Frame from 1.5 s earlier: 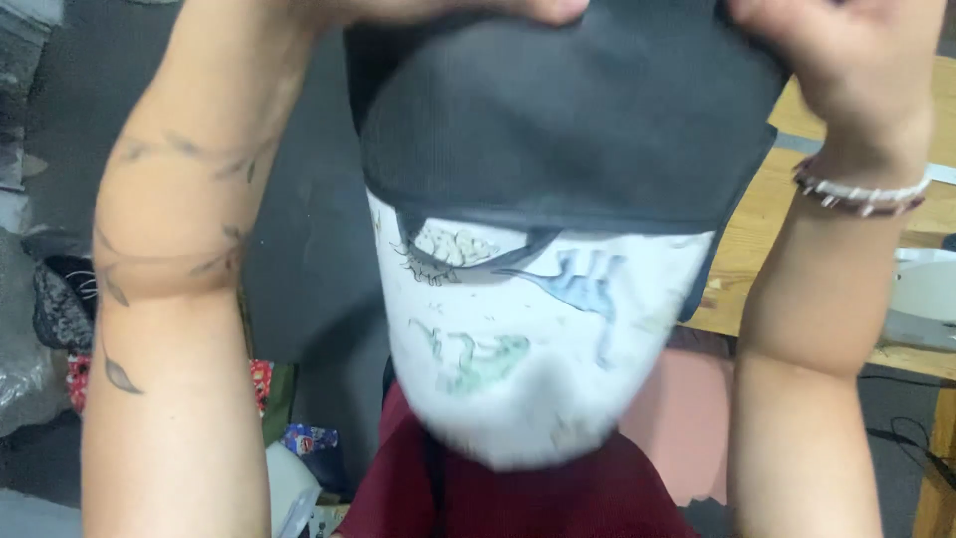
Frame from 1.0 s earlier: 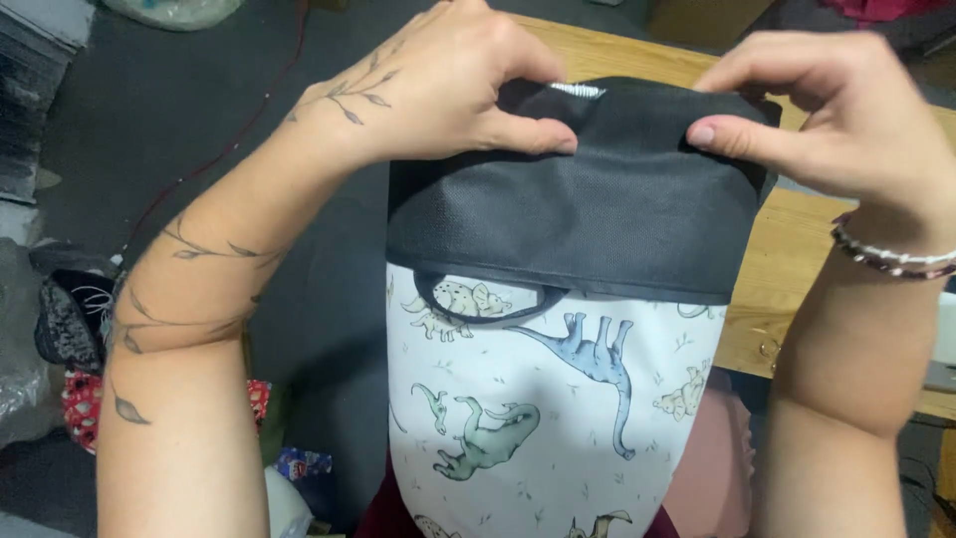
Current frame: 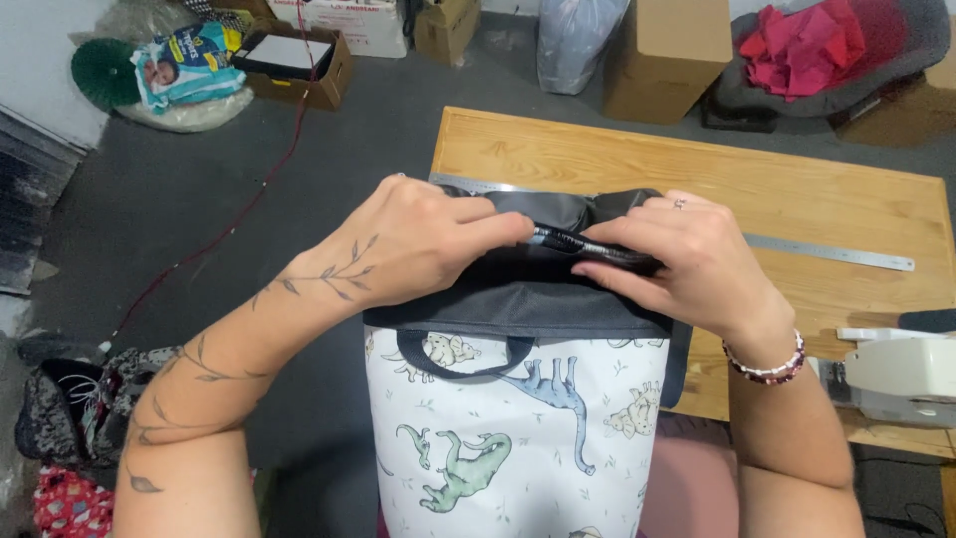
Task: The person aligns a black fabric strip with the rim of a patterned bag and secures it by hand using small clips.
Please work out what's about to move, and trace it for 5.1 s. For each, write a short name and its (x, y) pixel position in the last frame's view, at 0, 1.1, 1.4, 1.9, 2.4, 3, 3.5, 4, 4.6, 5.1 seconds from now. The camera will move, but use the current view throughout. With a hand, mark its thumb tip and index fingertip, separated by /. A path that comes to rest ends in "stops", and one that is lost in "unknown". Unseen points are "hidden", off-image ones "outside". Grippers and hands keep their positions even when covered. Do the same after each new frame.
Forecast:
dinosaur-print bag with black top: (523, 359) (532, 358) (529, 360) (529, 359) (524, 356) (524, 357) (520, 363) (517, 366) (512, 367) (492, 216)
left hand: (472, 223)/(519, 229) (533, 222)/(529, 215) (526, 254)/(519, 189) (500, 237)/(495, 211) (494, 202)/(495, 208) (499, 221)/(502, 212) (494, 234)/(491, 220) (481, 219)/(488, 202) (477, 193)/(476, 196) (469, 264)/(470, 276)
right hand: (578, 268)/(590, 245) (595, 257)/(610, 239) (612, 266)/(618, 228) (624, 257)/(631, 225) (627, 238)/(631, 222) (625, 239)/(644, 213) (602, 240)/(638, 222) (596, 241)/(627, 225) (604, 234)/(625, 197) (577, 270)/(576, 256)

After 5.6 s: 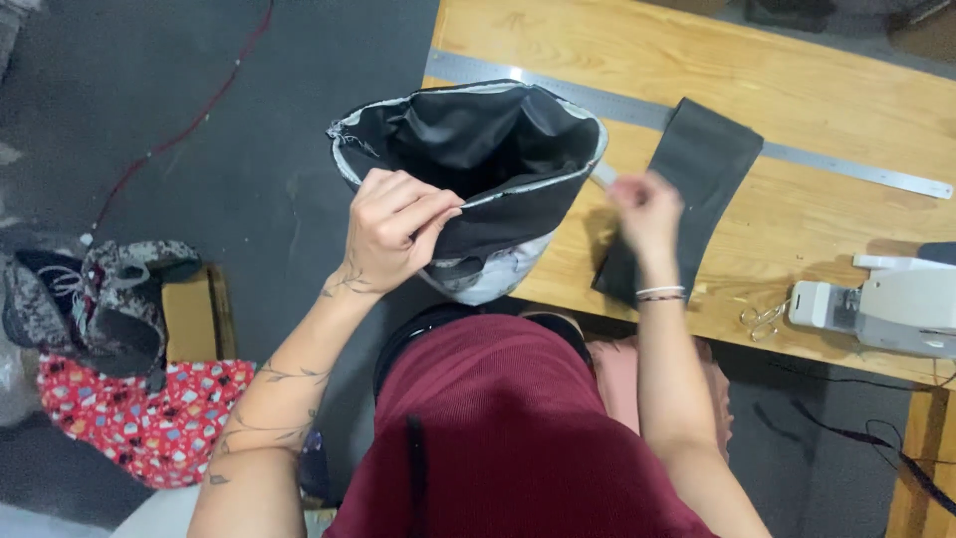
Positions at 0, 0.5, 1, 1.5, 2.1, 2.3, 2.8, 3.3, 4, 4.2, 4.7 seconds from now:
dinosaur-print bag with black top: (475, 187) (458, 177) (442, 182) (434, 175) (433, 163) (436, 158) (445, 151) (452, 151) (443, 180) (435, 198) (442, 206)
left hand: (456, 203)/(459, 204) (436, 162)/(440, 164) (438, 161)/(440, 161) (440, 147)/(443, 147) (441, 138)/(446, 137) (443, 137)/(446, 141) (445, 145)/(464, 139) (475, 144)/(473, 132) (479, 234)/(481, 214) (488, 247)/(492, 221) (486, 258)/(492, 245)
right hand: (610, 183)/(616, 182) (550, 204)/(555, 207) (591, 158)/(597, 149) (473, 154)/(479, 154) (475, 152)/(485, 164) (483, 150)/(492, 165) (538, 196)/(545, 200) (672, 377)/(671, 371) (525, 215)/(518, 189) (529, 224)/(527, 212) (515, 255)/(525, 230)

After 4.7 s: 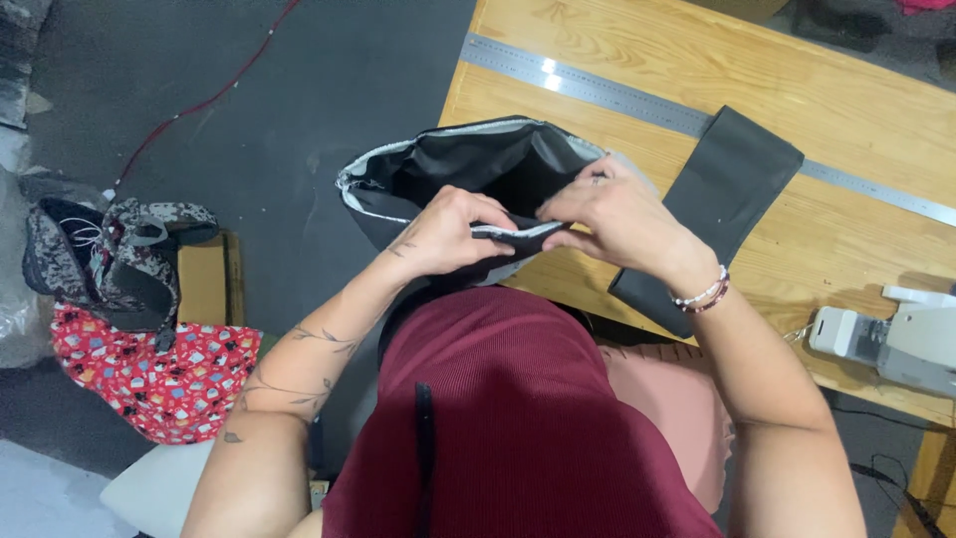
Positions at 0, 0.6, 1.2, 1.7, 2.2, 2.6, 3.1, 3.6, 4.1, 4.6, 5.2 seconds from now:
dinosaur-print bag with black top: (471, 194) (473, 197) (484, 156) (545, 217) (551, 245) (552, 248) (551, 249) (553, 255) (550, 260) (550, 256) (562, 242)
left hand: (509, 252)/(518, 239) (506, 245)/(502, 228) (491, 183)/(486, 167) (537, 34)/(501, 35) (538, 128)/(515, 82) (537, 136)/(528, 101) (534, 105)/(539, 98) (544, 118)/(552, 105) (538, 118)/(545, 102) (548, 125)/(552, 128) (546, 126)/(566, 130)
right hand: (540, 252)/(553, 227) (547, 229)/(559, 213) (552, 187)/(557, 157) (644, 38)/(681, 42) (663, 139)/(695, 101) (660, 165)/(684, 134) (653, 162)/(680, 130) (657, 163)/(680, 137) (660, 165)/(683, 134) (662, 176)/(724, 102) (635, 254)/(638, 246)

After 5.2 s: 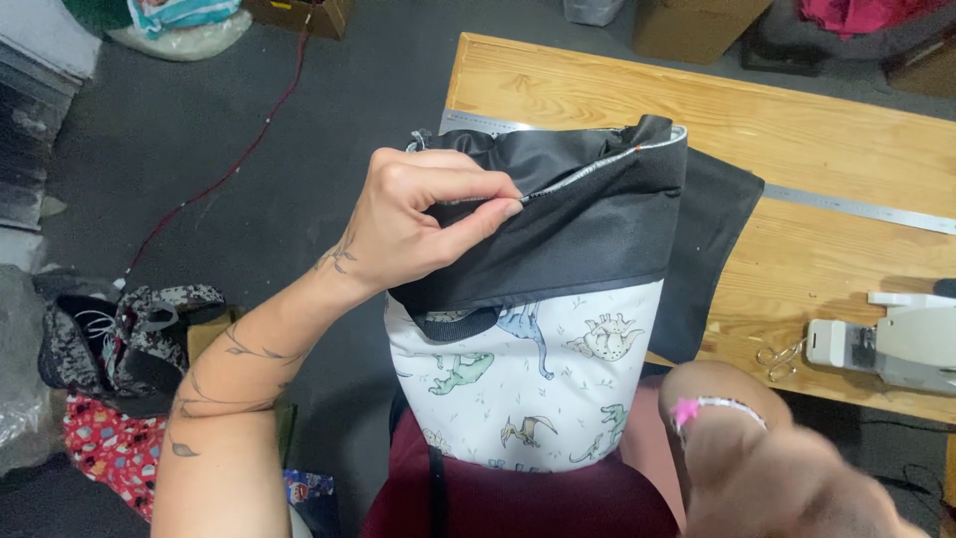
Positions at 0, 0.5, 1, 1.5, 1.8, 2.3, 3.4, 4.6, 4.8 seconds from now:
dinosaur-print bag with black top: (535, 291) (512, 294) (508, 295) (506, 300) (504, 295) (505, 298) (505, 295) (563, 171) (568, 151)
left hand: (509, 197)/(524, 200) (512, 201)/(510, 197) (505, 203)/(504, 199) (511, 218)/(510, 205) (502, 223)/(500, 197) (507, 228)/(486, 226) (504, 260)/(432, 245) (532, 263)/(528, 242) (545, 233)/(540, 210)
right hand: (603, 293)/(606, 286) (551, 204)/(563, 209) (530, 217)/(537, 225) (531, 201)/(532, 201) (528, 198)/(539, 196) (540, 204)/(550, 205) (523, 231)/(530, 236) (605, 203)/(599, 209) (621, 220)/(612, 206)

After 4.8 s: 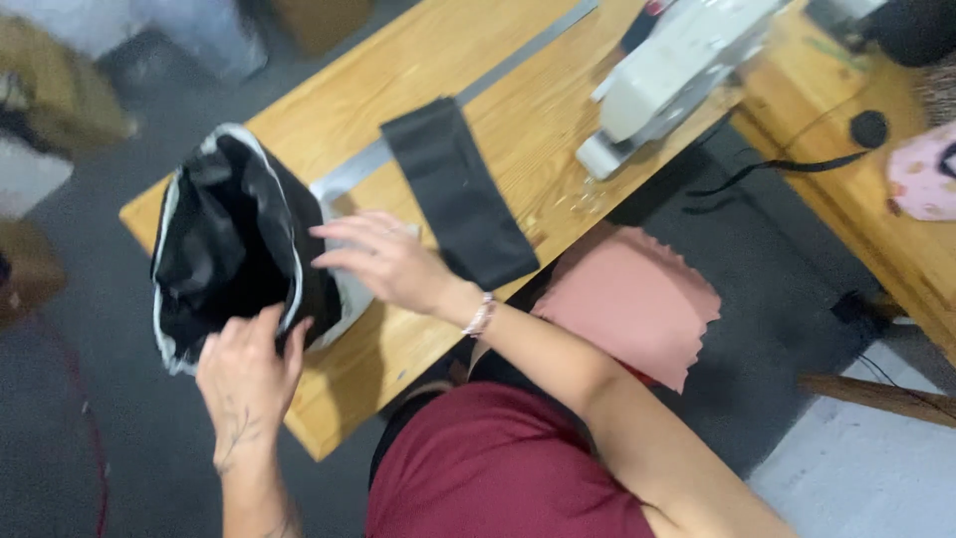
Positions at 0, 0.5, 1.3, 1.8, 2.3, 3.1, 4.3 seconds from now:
dinosaur-print bag with black top: (251, 251) (234, 238) (60, 436) (226, 308) stops
small translucent plastic case: (394, 228) (394, 228) (388, 226) (363, 260) (386, 283) (384, 286) (382, 293)
left hand: (305, 323)/(282, 312) (321, 341)/(263, 286) (140, 491)/(128, 525) (352, 363)/(300, 342) (408, 305)/(375, 275) (403, 297)/(386, 276) (392, 311)/(379, 288)
right hand: (338, 263)/(318, 264) (467, 255)/(462, 250) (407, 236)/(402, 215) (385, 284)/(376, 261) (390, 304)/(385, 264) (422, 236)/(418, 211) (388, 268)/(378, 266)

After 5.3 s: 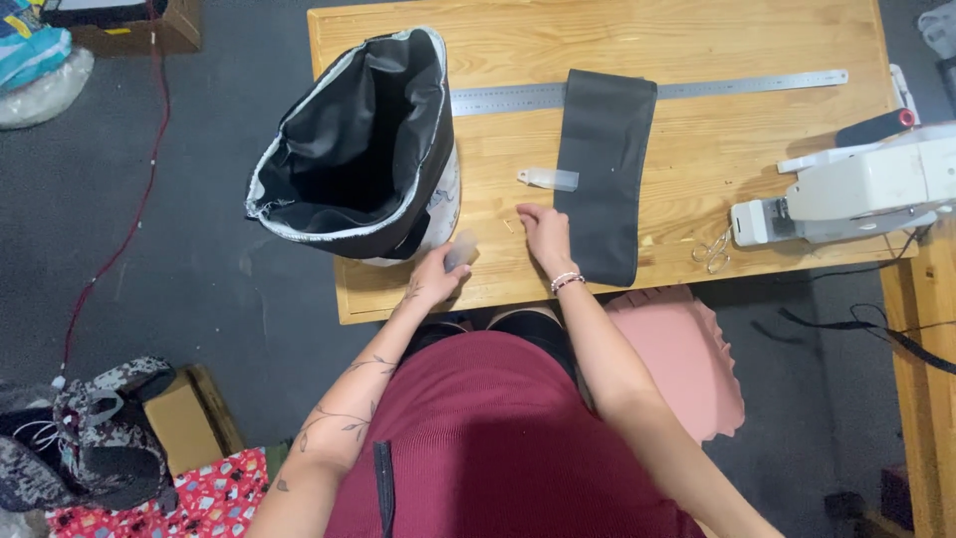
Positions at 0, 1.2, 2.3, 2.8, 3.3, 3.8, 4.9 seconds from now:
dinosaur-print bag with black top: (358, 149) (358, 149) (361, 164) (361, 190) (384, 280) (380, 304) (387, 307)
small translucent plastic case: (459, 254) (485, 235) (488, 173) (488, 173) hidden hidden hidden
translucent plastic case cap: (548, 178) (508, 208) hidden hidden hidden hidden hidden
left hand: (468, 266)/(454, 245) (482, 266)/(479, 238) (321, 295)/(312, 219) (252, 208)/(194, 182) (256, 301)/(182, 230) (223, 347)/(260, 239) (292, 315)/(283, 291)
right hand: (522, 214)/(516, 205) (493, 248)/(492, 222) (408, 206)/(370, 168) (420, 105)/(414, 79) (484, 249)/(490, 192) (489, 264)/(478, 223) (478, 274)/(444, 236)

